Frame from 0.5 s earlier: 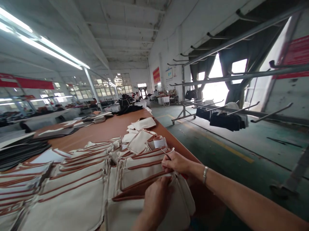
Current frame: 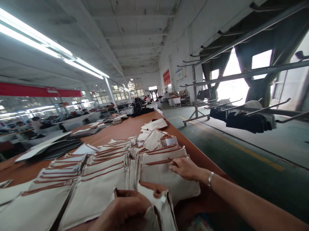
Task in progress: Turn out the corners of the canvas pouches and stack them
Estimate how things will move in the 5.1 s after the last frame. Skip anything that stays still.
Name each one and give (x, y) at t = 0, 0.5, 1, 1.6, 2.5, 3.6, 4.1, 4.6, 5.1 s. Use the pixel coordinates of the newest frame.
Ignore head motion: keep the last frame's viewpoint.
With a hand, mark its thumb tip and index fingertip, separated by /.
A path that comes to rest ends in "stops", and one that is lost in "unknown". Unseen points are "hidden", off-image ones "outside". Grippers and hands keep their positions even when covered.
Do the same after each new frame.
cream canvas pouch with brown trim: (155, 209) (144, 221) outside outside outside outside outside outside outside
thin pointed awl with red handle: (173, 162) (184, 169) (181, 177) (165, 209) (157, 206) hidden (164, 219) (173, 208) (167, 188)
left hand: (152, 220)/(148, 230) (141, 216)/(143, 218) outside outside outside outside outside unknown
right hand: (170, 168)/(172, 170) (185, 180)/(179, 172) (172, 192)/(165, 178) outside outside outside outside outside (156, 222)/(161, 216)

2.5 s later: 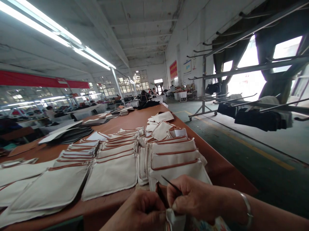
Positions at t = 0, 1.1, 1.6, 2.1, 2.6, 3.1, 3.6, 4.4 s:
cream canvas pouch with brown trim: (173, 218) (171, 228) (184, 227) (173, 220) (178, 225) outside (179, 230) (182, 228)
thin pointed awl with red handle: (172, 185) hidden (180, 195) (189, 186) (181, 171) (174, 192) (185, 195) (188, 192)
left hand: (172, 219)/(160, 228) (175, 212)/(165, 226) (181, 215)/(168, 228) unknown
right hand: (179, 211)/(175, 214) (181, 225)/(176, 225) (182, 224)/(187, 223) (185, 209)/(183, 207) (172, 197)/(175, 194) (166, 213)/(163, 208) (178, 229)/(183, 225) (187, 218)/(187, 218)

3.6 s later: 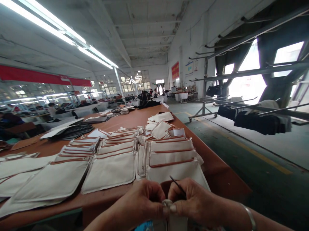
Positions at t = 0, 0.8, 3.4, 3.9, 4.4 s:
cream canvas pouch with brown trim: (171, 219) (174, 219) (159, 115) stops
cream canvas pouch with brown trim: (175, 175) (175, 175) (171, 174) (165, 186) outside
thin pointed awl with red handle: (178, 186) (181, 185) (183, 136) (173, 152) (167, 156)
left hand: (173, 217)/(164, 211) (169, 209)/(171, 214) (189, 166)/(190, 164) unknown
right hand: (169, 214)/(175, 212) (179, 207)/(179, 207) (179, 144)/(178, 144) (172, 159)/(171, 156) (164, 163)/(163, 163)

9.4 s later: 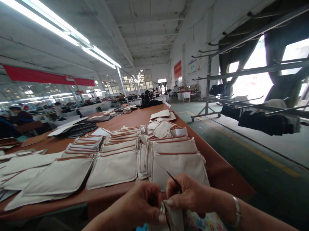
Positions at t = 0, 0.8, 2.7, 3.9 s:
cream canvas pouch with brown trim: (170, 217) (177, 217) (167, 216) (178, 220)
thin pointed awl with red handle: (174, 181) (176, 182) (176, 195) (181, 187)
left hand: (167, 228)/(161, 213) (165, 210)/(165, 210) (159, 207)/(161, 217) (172, 212)/(167, 216)
right hand: (167, 208)/(171, 203) (173, 213)/(172, 206) (173, 227)/(174, 220) (173, 212)/(174, 210)

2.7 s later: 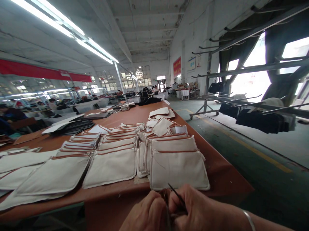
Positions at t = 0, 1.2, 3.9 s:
cream canvas pouch with brown trim: (168, 218) (180, 222) (160, 96)
thin pointed awl with red handle: (178, 196) (182, 187) (183, 115)
left hand: (160, 208)/(162, 219) (173, 214)/(168, 218) (179, 157)/(183, 151)
right hand: (175, 230)/(176, 223) (174, 213)/(175, 212) (172, 110)/(172, 112)

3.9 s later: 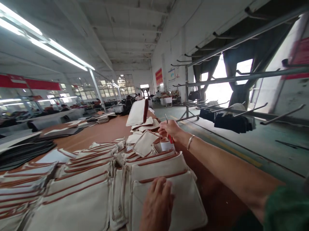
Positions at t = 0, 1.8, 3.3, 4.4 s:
cream canvas pouch with brown trim: (138, 112) (145, 130) stops
cream canvas pouch with brown trim: (171, 202) hidden outside outside
thin pointed awl with red handle: (169, 130) (157, 225) outside outside
right hand: (156, 126)/(156, 128) outside outside outside

